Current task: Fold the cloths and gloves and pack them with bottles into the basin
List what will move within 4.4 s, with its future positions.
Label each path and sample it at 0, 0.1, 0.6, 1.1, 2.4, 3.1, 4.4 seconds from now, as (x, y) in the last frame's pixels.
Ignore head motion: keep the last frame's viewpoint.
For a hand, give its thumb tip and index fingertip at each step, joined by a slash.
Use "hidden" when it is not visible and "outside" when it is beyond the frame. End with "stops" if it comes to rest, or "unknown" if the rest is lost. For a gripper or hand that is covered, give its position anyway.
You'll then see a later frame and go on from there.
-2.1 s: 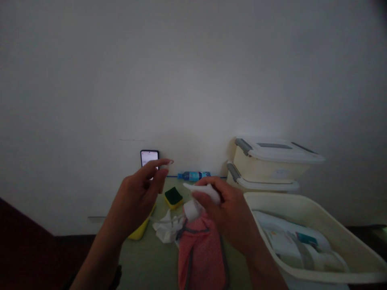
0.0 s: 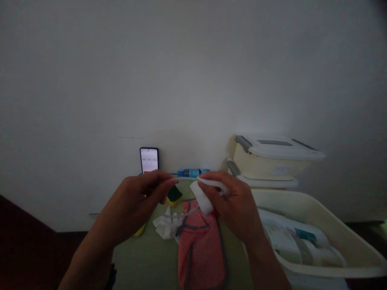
white spray nozzle with tube: (205, 193) (202, 197) (203, 195) (200, 197) (208, 203) (206, 205) (197, 208)
left hand: (177, 184)/(178, 188) (182, 188)/(182, 194) (179, 188)/(182, 192) (184, 187)/(186, 195) (191, 219)/(181, 186) (196, 234)/(190, 192) (188, 193)/(197, 199)
right hand: (199, 186)/(196, 183) (194, 191)/(191, 188) (199, 187)/(195, 187) (195, 195)/(194, 196) (227, 170)/(200, 183) (220, 172)/(197, 187) (197, 192)/(193, 191)

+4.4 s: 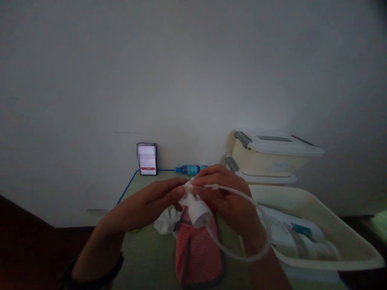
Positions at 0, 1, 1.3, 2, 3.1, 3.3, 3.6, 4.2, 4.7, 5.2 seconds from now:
white spray nozzle with tube: (195, 205) (180, 182) (182, 184) (182, 180) (179, 186) (175, 183) (177, 180) (174, 175) (179, 180) (180, 183)
left hand: (186, 189)/(195, 195) (176, 173)/(182, 185) (178, 174)/(183, 187) (177, 167)/(180, 189) (184, 171)/(182, 185) (183, 169)/(181, 182) (186, 174)/(185, 175) (178, 162)/(176, 170) (176, 163)/(176, 180) unknown
right hand: (195, 188)/(191, 187) (208, 180)/(205, 174) (197, 182)/(200, 181) (206, 182)/(195, 175) (209, 182)/(192, 162) (200, 184)/(188, 157) (193, 185)/(182, 161) (202, 180)/(189, 168) (198, 181)/(196, 197) (197, 182)/(198, 198)

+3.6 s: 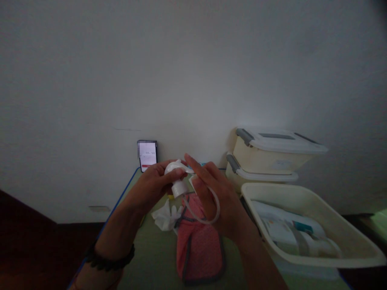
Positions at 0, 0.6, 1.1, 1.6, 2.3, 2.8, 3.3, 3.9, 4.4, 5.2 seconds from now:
white spray nozzle with tube: (178, 177) (175, 172) (180, 177) (181, 180) (180, 181) (181, 180) (181, 180) (185, 182) (187, 183) (191, 180)
left hand: (188, 171)/(186, 172) (179, 159)/(178, 167) (177, 160)/(177, 177) unknown
right hand: (195, 181)/(184, 157) (204, 177)/(191, 165) (199, 178)/(197, 194) (199, 179)/(199, 195) (196, 183)/(196, 201) (195, 180)/(194, 196) (193, 179)/(194, 195) (197, 175)/(196, 172) (197, 172)/(196, 193) (199, 186)/(198, 198)

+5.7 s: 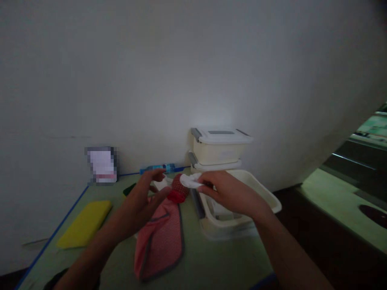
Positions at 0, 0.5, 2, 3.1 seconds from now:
white spray nozzle with tube: (190, 182) (224, 176) (136, 225) (159, 208)
cream plastic basin with bottles: (233, 201) hidden (116, 262) (139, 245)
right hand: (199, 188)/(199, 191) (231, 182)/(231, 187) (145, 231)/(153, 235) (167, 215)/(168, 215)

